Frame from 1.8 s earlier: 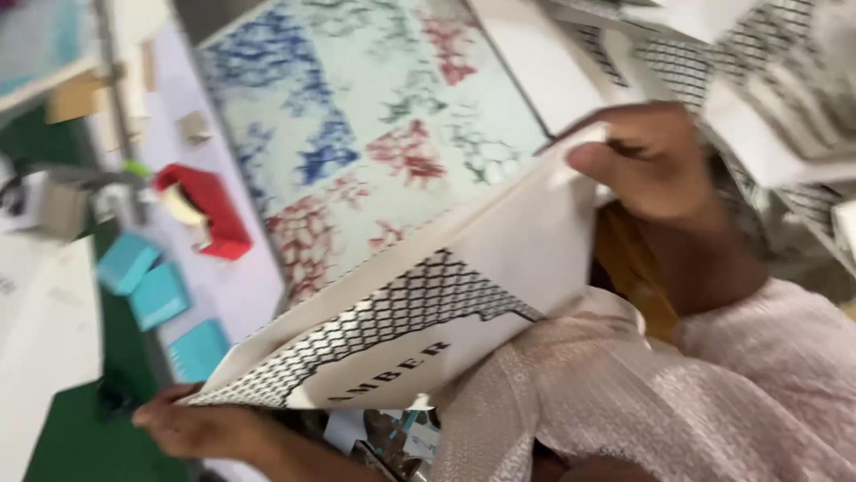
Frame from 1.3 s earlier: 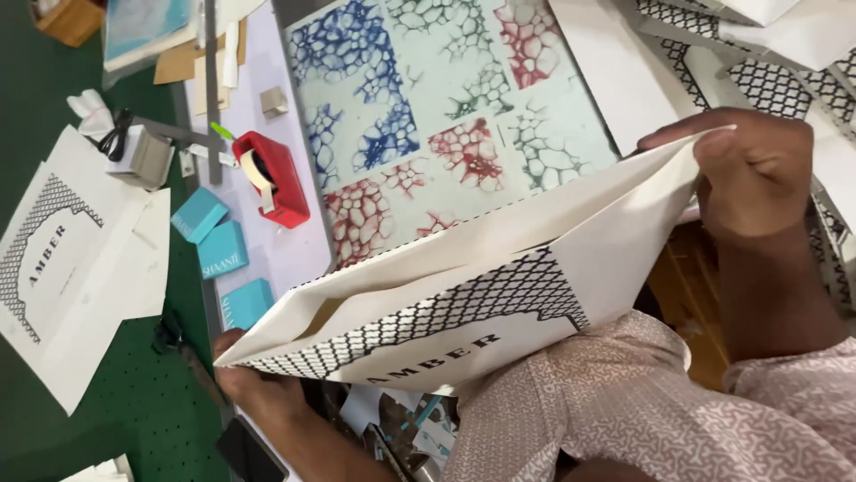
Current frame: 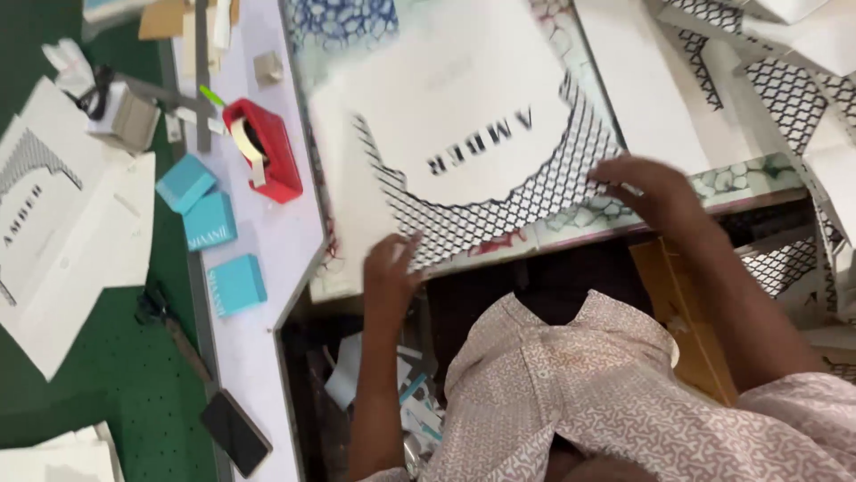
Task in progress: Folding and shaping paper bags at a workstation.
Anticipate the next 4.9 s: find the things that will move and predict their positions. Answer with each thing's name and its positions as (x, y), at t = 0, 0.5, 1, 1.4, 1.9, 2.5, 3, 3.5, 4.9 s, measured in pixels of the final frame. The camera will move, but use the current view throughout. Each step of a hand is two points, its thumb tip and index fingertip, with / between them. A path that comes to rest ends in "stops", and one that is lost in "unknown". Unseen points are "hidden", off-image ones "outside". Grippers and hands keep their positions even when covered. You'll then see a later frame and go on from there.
white AMBER paper bag with black lattice pattern: (455, 120) (448, 163) (460, 168) (458, 174) (462, 184) (462, 181) (462, 182) (464, 180) (465, 171)
left hand: (413, 275)/(415, 240) (414, 237)/(369, 218) (373, 164)/(324, 156) (379, 164)/(329, 154) (377, 166)/(338, 151) (374, 163)/(327, 155) (416, 258)/(373, 237) (384, 262)/(347, 244) (422, 141)/(391, 119)
right hand: (601, 194)/(595, 178) (526, 163)/(542, 119) (540, 175)/(563, 130) (510, 108)/(537, 64) (510, 94)/(543, 54) (543, 170)/(574, 127) (553, 200)/(584, 156) (596, 185)/(612, 161) (523, 206)/(534, 161)

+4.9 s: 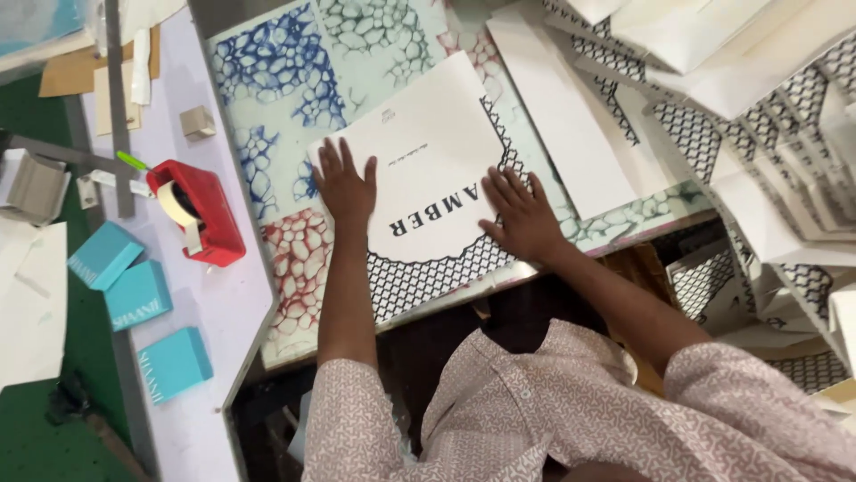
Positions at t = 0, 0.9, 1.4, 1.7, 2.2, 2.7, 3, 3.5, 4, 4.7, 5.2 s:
white AMBER paper bag with black lattice pattern: (421, 187) (437, 181) (428, 188) (442, 185) (423, 185) (445, 187) (431, 215) (412, 230) (406, 243) (409, 227) (390, 228)
left hand: (374, 159)/(340, 138) (380, 155)/(336, 137) (372, 153)/(333, 137) (372, 149)/(334, 132) (481, 260)/(458, 219) (387, 291)/(360, 270) (345, 291)/(300, 276) (418, 239)/(376, 182) (426, 252)/(377, 183) (432, 237)/(376, 177) (476, 278)/(422, 235)
right hand: (482, 219)/(488, 174) (432, 109)/(438, 72) (435, 102)/(447, 67) (467, 169)/(481, 132) (491, 209)/(505, 169) (563, 187)/(567, 168) (551, 222)/(551, 192) (469, 319)/(466, 324) (481, 203)/(493, 179) (448, 209)/(444, 155) (416, 231)/(396, 176)

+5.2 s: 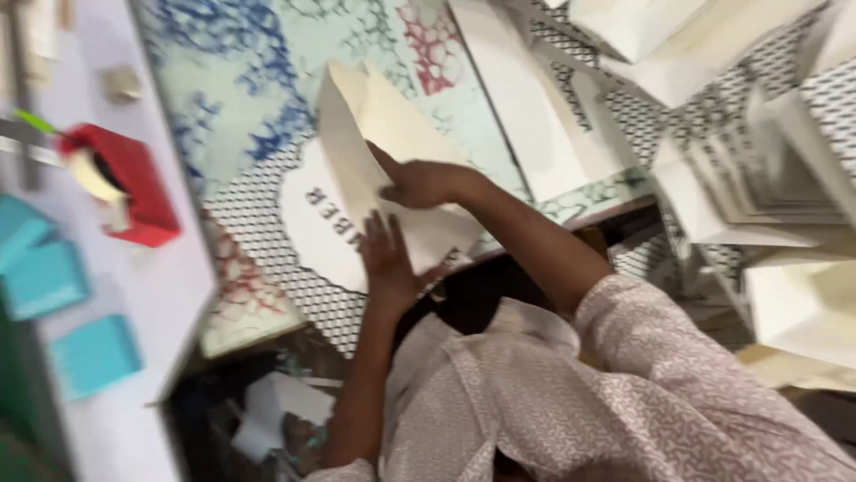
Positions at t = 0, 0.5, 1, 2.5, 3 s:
white AMBER paper bag with black lattice pattern: (358, 201) (350, 202) (360, 223) (349, 225) (352, 194)
left hand: (450, 255)/(392, 210) (323, 202)/(311, 194) (377, 197)/(354, 164) (471, 262)/(448, 232) (470, 253)/(456, 239)
right hand: (387, 205)/(366, 144) (376, 270)/(339, 228) (459, 269)/(454, 234) (453, 294)/(445, 271) (445, 273)/(440, 246)

